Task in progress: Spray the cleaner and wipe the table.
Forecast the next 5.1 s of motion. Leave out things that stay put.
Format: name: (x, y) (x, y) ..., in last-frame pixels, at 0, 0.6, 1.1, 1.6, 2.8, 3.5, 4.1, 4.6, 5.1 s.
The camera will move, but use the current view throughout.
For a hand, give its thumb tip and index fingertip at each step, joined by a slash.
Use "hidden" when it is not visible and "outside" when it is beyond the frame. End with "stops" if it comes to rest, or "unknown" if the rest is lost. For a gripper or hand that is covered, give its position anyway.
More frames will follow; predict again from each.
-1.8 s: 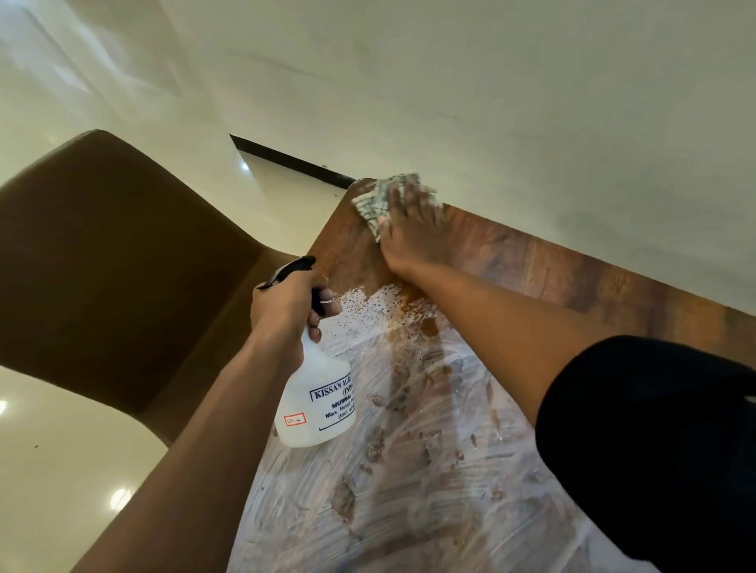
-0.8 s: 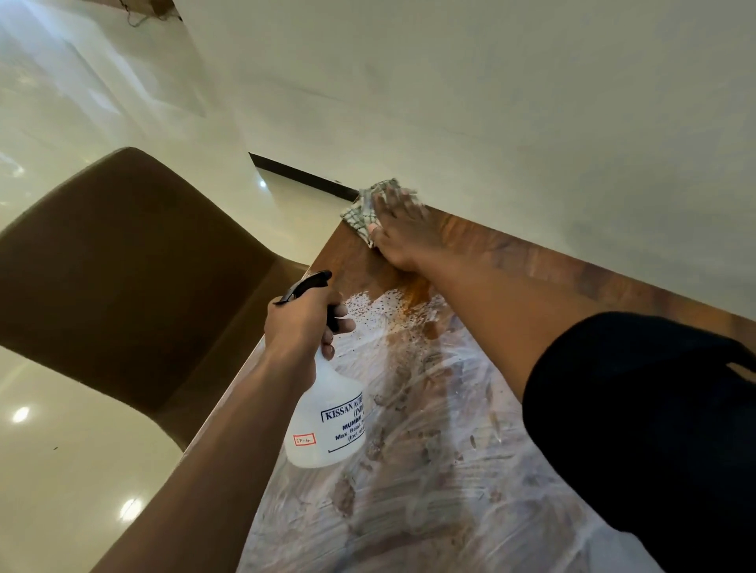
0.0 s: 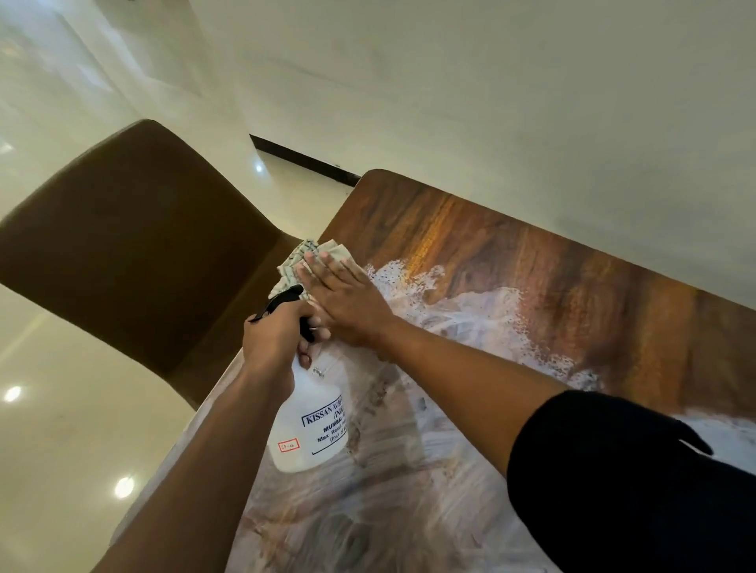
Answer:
white spray bottle with black trigger: (306, 399) (274, 503) (282, 506) (292, 527) outside outside outside outside outside
checked cleaning cloth: (312, 269) (361, 250) (333, 258) (279, 349) (295, 329) (277, 342) (269, 321) (185, 452) (255, 403)
left hand: (312, 314)/(317, 323) (268, 401)/(274, 405) (265, 405)/(272, 412) (278, 424)/(284, 426) (205, 473)/(209, 462) (177, 517)/(173, 500) (180, 511)/(193, 515) (162, 558)/(168, 572) outside/(139, 559)
right hand: (310, 301)/(305, 268) (354, 265)/(353, 234) (327, 274)/(327, 239) (283, 380)/(267, 339) (281, 357)/(285, 313) (272, 365)/(268, 325) (266, 339)/(264, 301) (194, 493)/(179, 442) (251, 434)/(248, 386)

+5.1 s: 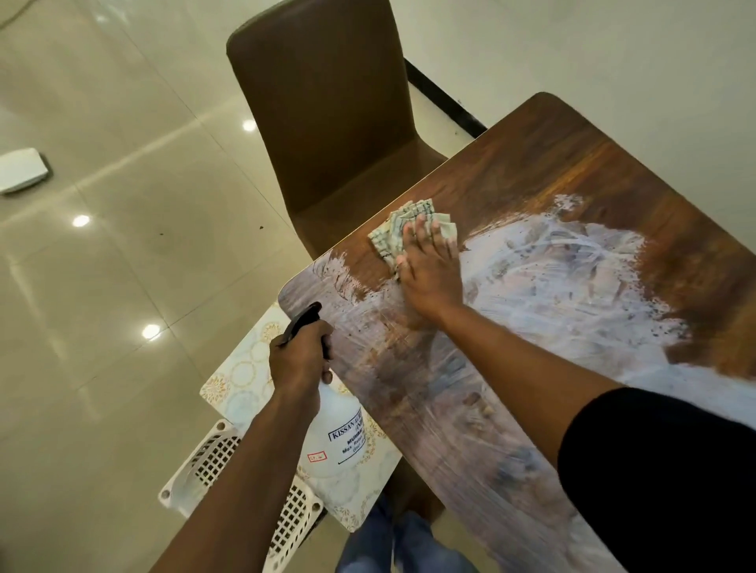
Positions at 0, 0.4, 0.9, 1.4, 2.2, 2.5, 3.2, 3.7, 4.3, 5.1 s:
white spray bottle with black trigger: (330, 410) (325, 415) (319, 439) (306, 450) (305, 458) (308, 474) (303, 545) outside outside outside
checked cleaning cloth: (411, 235) (378, 259) (339, 311) (317, 279) (317, 310) (363, 361) (407, 382) (398, 368) (492, 467) (546, 525)
left hand: (325, 328)/(315, 299) (317, 331)/(302, 301) (311, 354)/(322, 361) (302, 361)/(308, 372) (299, 367)/(307, 380) (307, 378)/(317, 393) (337, 439)/(344, 437) (361, 481)/(366, 490) (421, 544)/(421, 541) outside
right hand: (401, 256)/(408, 221) (381, 282)/(379, 245) (342, 346)/(336, 309) (316, 309)/(307, 276) (322, 346)/(307, 314) (368, 401)/(357, 364) (415, 422)/(407, 378) (399, 402)/(387, 363) (498, 517)/(483, 466) (549, 572)/(539, 518)

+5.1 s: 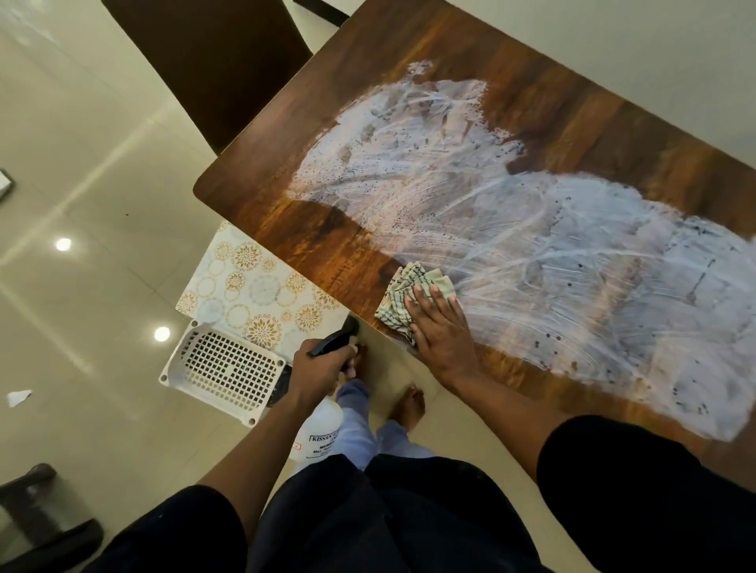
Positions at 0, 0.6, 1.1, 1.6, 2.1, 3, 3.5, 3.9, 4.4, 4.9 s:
white spray bottle with black trigger: (320, 416) (313, 401) (300, 390) (292, 380) (291, 377) (358, 410) (407, 433) (457, 470) (509, 485) (552, 504)
checked cleaning cloth: (413, 299) (440, 326) (431, 325) (443, 340) (442, 337) (523, 390) (549, 421) (655, 492) (691, 511) (709, 544)
left hand: (348, 352)/(350, 367) (355, 351)/(356, 365) (349, 350)/(351, 358) (346, 344)/(350, 348) (344, 342)/(341, 353) (419, 380)/(419, 387) (469, 398)/(462, 410) (527, 440)/(516, 447) (583, 465)/(572, 476) (632, 496)/(612, 499)
right hand: (417, 327)/(410, 298) (440, 354)/(438, 325) (408, 350)/(421, 324) (424, 356)/(441, 337) (412, 354)/(432, 334) (490, 399)/(508, 383) (529, 446)/(539, 421) (615, 493)/(633, 480) (666, 526)/(678, 505) (670, 549)/(690, 539)

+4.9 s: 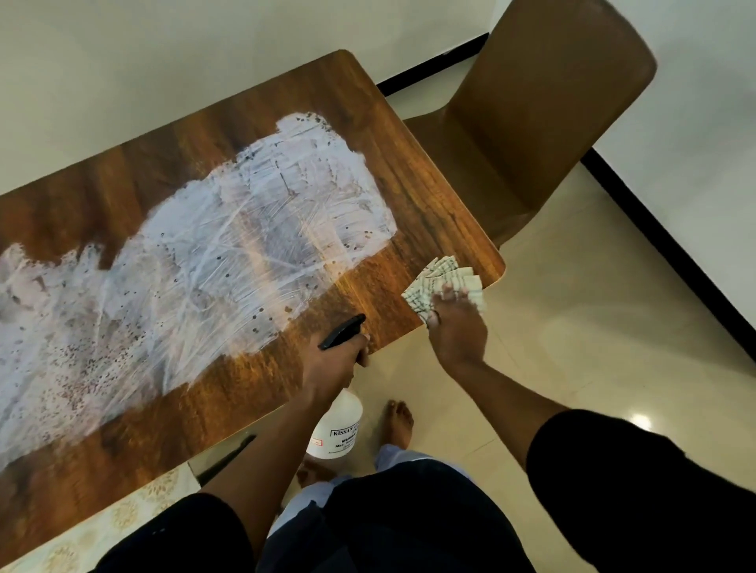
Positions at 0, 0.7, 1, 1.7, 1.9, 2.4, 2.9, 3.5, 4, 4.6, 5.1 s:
white spray bottle with black trigger: (338, 408) (326, 401) (304, 391) (261, 359) (265, 354) (288, 332) (316, 318) (321, 317) (321, 312) (313, 303) (308, 280)
checked cleaning cloth: (442, 288) (412, 277) (364, 295) (343, 283) (349, 274) (384, 220) (358, 238) (370, 218) (381, 184) (326, 233) (358, 163)
left hand: (361, 339)/(363, 352) (350, 331)/(352, 343) (326, 325)/(333, 339) (291, 299)/(297, 299) (294, 296)/(300, 303) (309, 277)/(313, 269) (326, 264)/(333, 271) (324, 256)/(328, 274) (319, 255)/(325, 265) (309, 244)/(314, 248) (300, 233)/(308, 234)
right hand: (435, 318)/(439, 298) (408, 306)/(404, 290) (367, 317)/(358, 301) (339, 315)/(329, 296) (348, 297)/(343, 278) (383, 242)/(385, 215) (363, 264)/(351, 232) (373, 244)/(365, 210) (383, 202)/(378, 175) (337, 252)/(318, 229) (356, 185)/(354, 154)

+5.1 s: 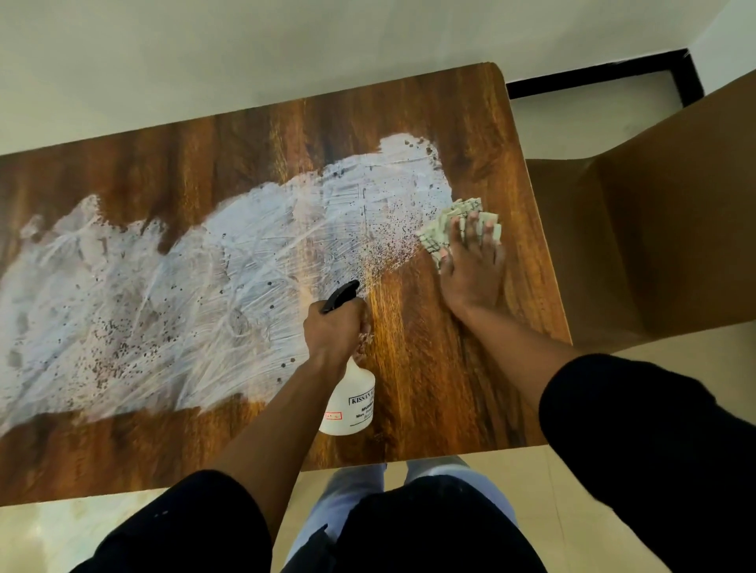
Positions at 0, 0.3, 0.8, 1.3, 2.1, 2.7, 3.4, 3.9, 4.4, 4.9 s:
white spray bottle with black trigger: (348, 378) (354, 360) (367, 332) (358, 311) (351, 286) (341, 275) (329, 273) (320, 284) (304, 321) (295, 367)
checked cleaning cloth: (458, 230) (403, 264) (411, 232) (450, 174) (421, 162) (429, 130) (405, 124) (396, 143) (337, 228) (334, 254)
left hand: (360, 312)/(368, 321) (367, 293)/(373, 305) (376, 268)/(381, 275) (366, 248)/(376, 245) (360, 224)/(364, 222) (347, 211)/(343, 197) (335, 211)/(334, 201) (325, 218)/(331, 220) (307, 252)/(315, 259) (302, 298)/(305, 299)
right hand: (446, 255)/(457, 217) (407, 290)/(396, 253) (408, 261)/(405, 222) (444, 197)/(450, 163) (417, 189)/(416, 156) (423, 152)/(429, 119) (400, 145)/(405, 112) (396, 162)/(397, 133) (344, 252)/(330, 227) (334, 281)/(325, 252)

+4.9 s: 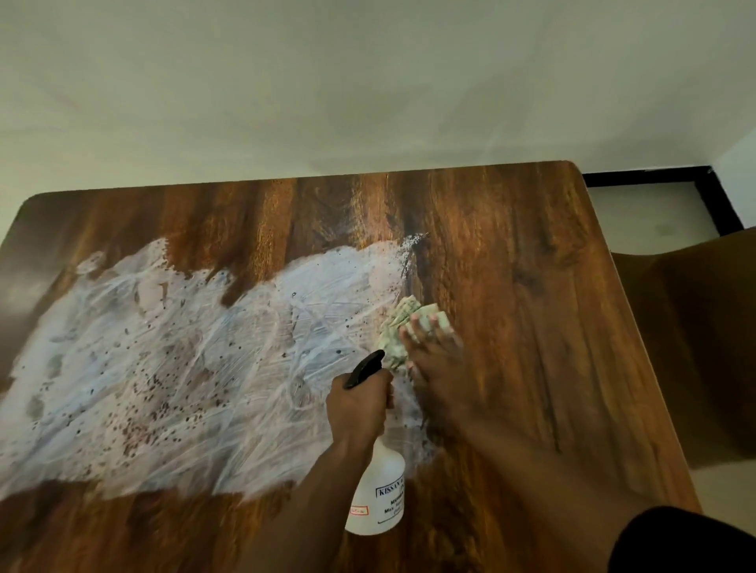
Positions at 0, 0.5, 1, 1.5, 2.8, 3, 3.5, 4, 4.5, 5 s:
white spray bottle with black trigger: (377, 464) (333, 535) (308, 569) outside outside outside outside outside (263, 541) (279, 484)
checked cleaning cloth: (415, 331) (441, 354) (466, 388) (396, 440) (290, 455) (277, 457) (231, 424) (293, 396) (321, 419) (329, 396)
left hand: (385, 379)/(394, 382) (357, 434)/(361, 437) (343, 466)/(350, 480) (318, 480)/(324, 492) (231, 500)/(230, 488) (214, 500)/(211, 486) (180, 501)/(194, 508) (223, 480)/(228, 492) (276, 441)/(284, 447) (295, 395)/(299, 392)
right hand: (413, 360)/(404, 327) (438, 379)/(441, 341) (460, 413)/(469, 378) (406, 474)/(394, 430) (301, 482)/(279, 448) (276, 494)/(261, 455) (235, 448)/(219, 414) (303, 416)/(292, 381) (341, 448)/(313, 416) (335, 426)/(312, 396)

